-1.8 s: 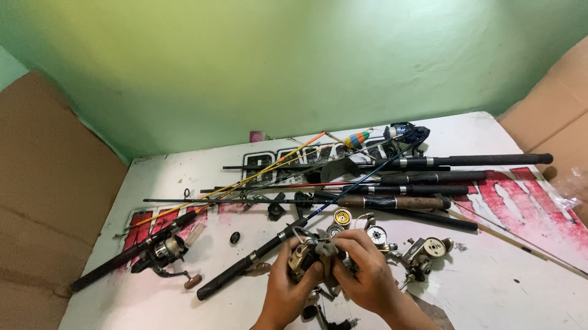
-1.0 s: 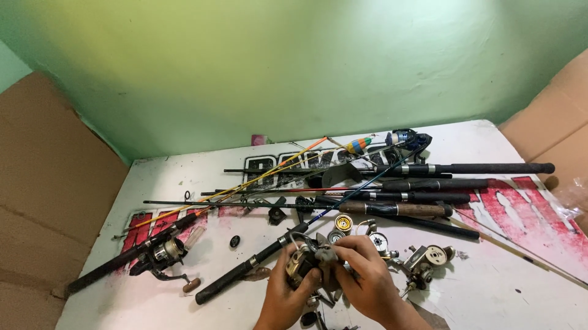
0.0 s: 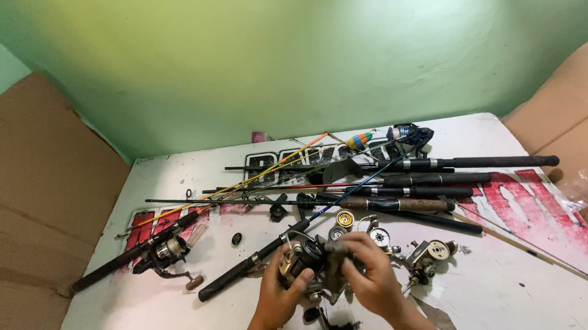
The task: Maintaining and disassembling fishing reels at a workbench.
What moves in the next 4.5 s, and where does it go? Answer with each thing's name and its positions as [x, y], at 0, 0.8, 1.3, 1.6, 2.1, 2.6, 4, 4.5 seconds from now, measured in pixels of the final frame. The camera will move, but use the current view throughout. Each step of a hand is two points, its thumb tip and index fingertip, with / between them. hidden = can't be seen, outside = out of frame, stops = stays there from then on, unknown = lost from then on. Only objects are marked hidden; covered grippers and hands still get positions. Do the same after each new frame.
silver and black spinning reel: [305, 258] [316, 270] [315, 272] [308, 259] [310, 253] [313, 234] [307, 245] [308, 255]
gray piece of sandpaper: [335, 251] [337, 256] [338, 265] [330, 263] [329, 254] [330, 236] [323, 231] [326, 240]
left hand: [308, 272]/[301, 245] [318, 291]/[314, 260] [313, 292]/[318, 262] [308, 268]/[308, 254] [311, 260]/[315, 247] [309, 240]/[312, 222] [320, 257]/[309, 228] [321, 270]/[303, 234]
right hand: [342, 260]/[331, 250] [345, 268]/[326, 249] [346, 276]/[326, 260] [338, 272]/[325, 257] [336, 272]/[328, 251] [332, 245]/[332, 233] [324, 254]/[322, 237] [328, 260]/[328, 247]

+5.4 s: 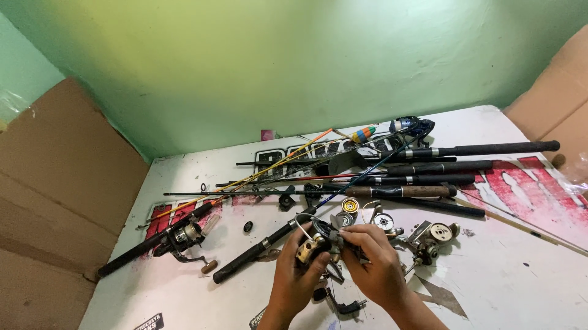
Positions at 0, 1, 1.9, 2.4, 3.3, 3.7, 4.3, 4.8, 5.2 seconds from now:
silver and black spinning reel: [317, 241] [316, 250] [315, 252] [321, 262] [322, 268] [309, 250] stops
gray piece of sandpaper: [337, 239] [334, 246] [334, 248] [341, 243] [331, 247] [327, 254] [335, 253] [334, 250] [332, 242]
left hand: [328, 255]/[312, 226] [327, 261]/[314, 232] [323, 269]/[313, 236] [325, 285]/[322, 247] [329, 287]/[326, 256] [313, 265]/[308, 232] [324, 266]/[313, 237] [318, 263]/[308, 232] [319, 266]/[311, 233]
right hand: [341, 249]/[342, 236] [337, 252]/[338, 241] [342, 258]/[332, 244] [345, 250]/[336, 241] [341, 252]/[331, 249] [336, 264]/[330, 253] [333, 264]/[330, 251] stops

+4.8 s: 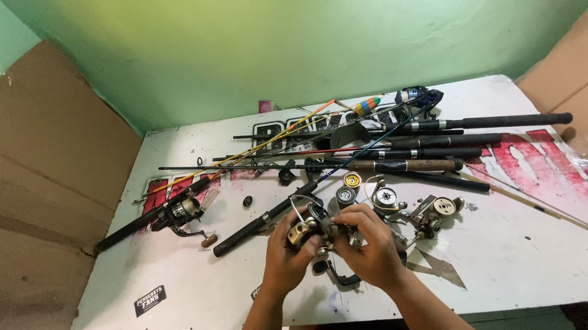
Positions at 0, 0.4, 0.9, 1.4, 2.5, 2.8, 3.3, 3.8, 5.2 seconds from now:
gray piece of sandpaper: [334, 225] [333, 217] [331, 222] [335, 224] [333, 217] [336, 217] [330, 229] [330, 230] [333, 238]
left hand: [318, 238]/[308, 208] [319, 242]/[311, 209] [311, 244]/[307, 211] [313, 254]/[312, 219] [316, 248]/[315, 218] [325, 241]/[312, 211] [311, 232]/[306, 205] [312, 234]/[309, 207] [312, 234]/[308, 210]
right hand: [336, 238]/[336, 222] [334, 236]/[334, 225] [337, 236]/[330, 221] [344, 235]/[334, 221] [336, 246]/[327, 237] [332, 240]/[328, 230] [329, 234]/[328, 227] [327, 240]/[326, 232] [327, 246]/[327, 236]

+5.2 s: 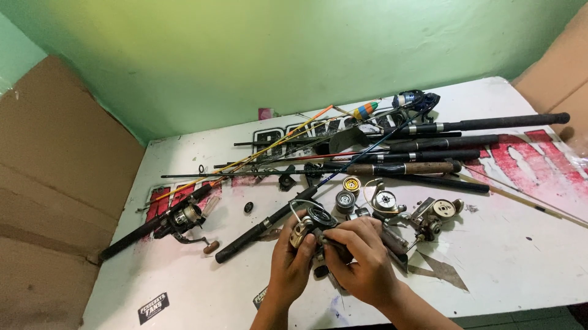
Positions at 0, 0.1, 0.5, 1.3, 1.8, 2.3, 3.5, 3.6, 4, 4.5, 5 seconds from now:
silver and black spinning reel: [311, 226] [308, 225] [308, 226] [313, 230] [315, 234] [324, 245] [330, 250] [323, 245] [313, 235] stops
gray piece of sandpaper: [332, 240] [335, 237] [335, 234] [340, 231] [337, 234] [341, 224] [340, 233] [340, 226] [339, 240] stops
left hand: [311, 237]/[308, 213] [308, 237]/[306, 214] [306, 237]/[305, 214] [314, 239]/[311, 217] [321, 243]/[317, 219] [322, 257]/[323, 230] [329, 265]/[333, 242] [322, 255]/[322, 232] [314, 244]/[313, 220] stops
right hand: [326, 248]/[326, 238] [329, 244]/[329, 233] [332, 239]/[333, 229] [338, 237]/[337, 226] [330, 241]/[329, 226] [348, 229]/[338, 228] [351, 240]/[333, 237] [348, 232]/[335, 232] [337, 250]/[337, 239] [333, 248]/[332, 236] [334, 245]/[334, 236]

